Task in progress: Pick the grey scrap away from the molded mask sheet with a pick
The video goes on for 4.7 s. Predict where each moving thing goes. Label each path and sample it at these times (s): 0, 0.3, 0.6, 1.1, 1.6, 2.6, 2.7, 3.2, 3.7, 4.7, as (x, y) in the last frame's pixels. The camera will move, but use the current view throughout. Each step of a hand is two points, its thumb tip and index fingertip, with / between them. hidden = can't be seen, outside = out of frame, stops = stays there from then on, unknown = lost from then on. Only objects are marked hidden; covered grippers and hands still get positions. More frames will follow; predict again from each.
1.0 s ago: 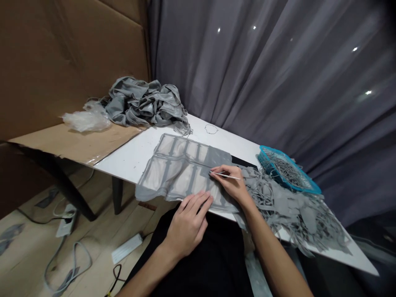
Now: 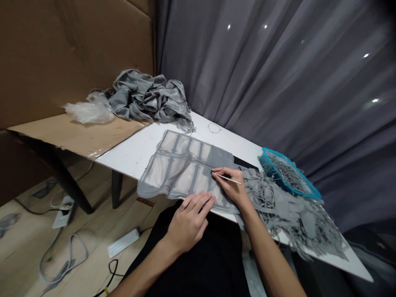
white pen-shaped pick: (228, 179) (224, 181) (224, 181) (228, 175) (228, 178) (218, 184) (220, 182) (239, 181) (228, 176) (221, 183)
right hand: (213, 174)/(214, 178) (213, 174)/(212, 177) (213, 172)/(211, 177) (214, 170)/(216, 176) (213, 174)/(214, 179) (219, 179)/(213, 178) (221, 175)/(216, 176) (222, 176)/(223, 180) (212, 173)/(214, 177) (215, 173)/(212, 177)

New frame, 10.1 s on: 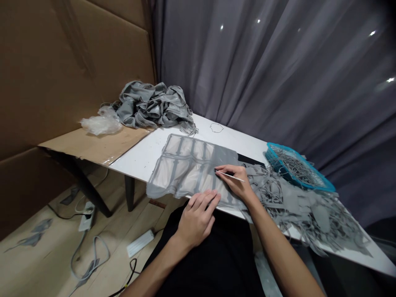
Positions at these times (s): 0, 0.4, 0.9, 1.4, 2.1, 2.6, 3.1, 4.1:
white pen-shaped pick: (231, 176) (230, 177) (226, 180) (235, 172) (273, 199) (244, 200) (237, 202) (228, 218)
left hand: (211, 211)/(220, 195) (211, 211)/(221, 195) (212, 211)/(221, 196) (211, 212)/(220, 195) (211, 213)/(221, 195) (201, 219)/(213, 202) (205, 218)/(213, 200) (206, 218)/(213, 199)
right hand: (217, 173)/(218, 177) (217, 173)/(217, 176) (217, 171)/(214, 174) (222, 166)/(223, 172) (257, 188)/(256, 191) (223, 195)/(224, 199) (217, 198)/(216, 201) (217, 200)/(211, 205)

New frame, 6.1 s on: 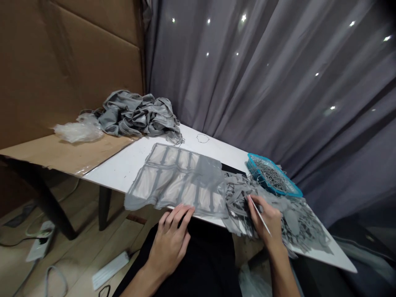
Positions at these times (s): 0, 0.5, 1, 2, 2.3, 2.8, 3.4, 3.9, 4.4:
white pen-shaped pick: (260, 216) (247, 180) (233, 158) (229, 167) (231, 168) (231, 168) (230, 169) (231, 167) (220, 166)
grey molded mask sheet: (179, 182) (179, 182) (181, 184) (177, 189) (182, 187) (187, 186) (179, 183) (178, 179) (178, 179)
left hand: (188, 226)/(195, 208) (193, 220)/(203, 210) (218, 151)/(214, 152) (176, 143)/(175, 141) (168, 145)/(168, 140) (144, 177)/(138, 182) (125, 174)/(120, 168) (169, 181)/(171, 174) (192, 199)/(191, 186)
right hand: (250, 199)/(248, 199) (228, 173)/(229, 179) (220, 156)/(222, 159) (218, 166)/(218, 170) (220, 167)/(219, 170) (220, 167)/(219, 170) (220, 168)/(218, 170) (221, 166)/(219, 168) (204, 170)/(204, 172)

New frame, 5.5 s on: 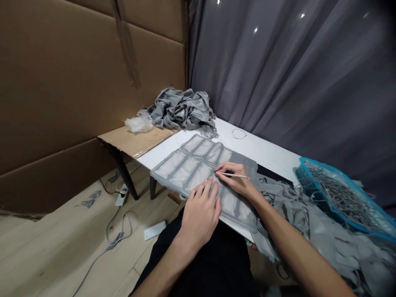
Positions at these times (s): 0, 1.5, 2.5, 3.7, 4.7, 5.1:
white pen-shaped pick: (232, 175) (229, 177) (227, 179) (224, 178) (226, 185) (221, 194)
left hand: (219, 198)/(219, 183) (219, 199)/(218, 186) (217, 198)/(217, 185) (218, 198)/(218, 185) (195, 178)/(199, 174) (196, 186)/(201, 180)
right hand: (216, 173)/(219, 178) (217, 170)/(217, 175) (215, 174)/(212, 176) (216, 173)/(212, 173) (212, 186)/(212, 190) (206, 196)/(205, 199)

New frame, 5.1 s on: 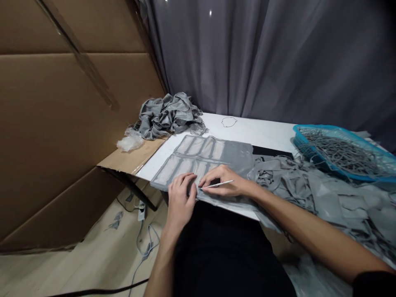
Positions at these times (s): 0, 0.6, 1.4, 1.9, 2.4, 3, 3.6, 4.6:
white pen-shaped pick: (217, 185) (219, 197) (220, 183) (221, 187) (222, 190) (218, 200) (220, 186) (222, 193)

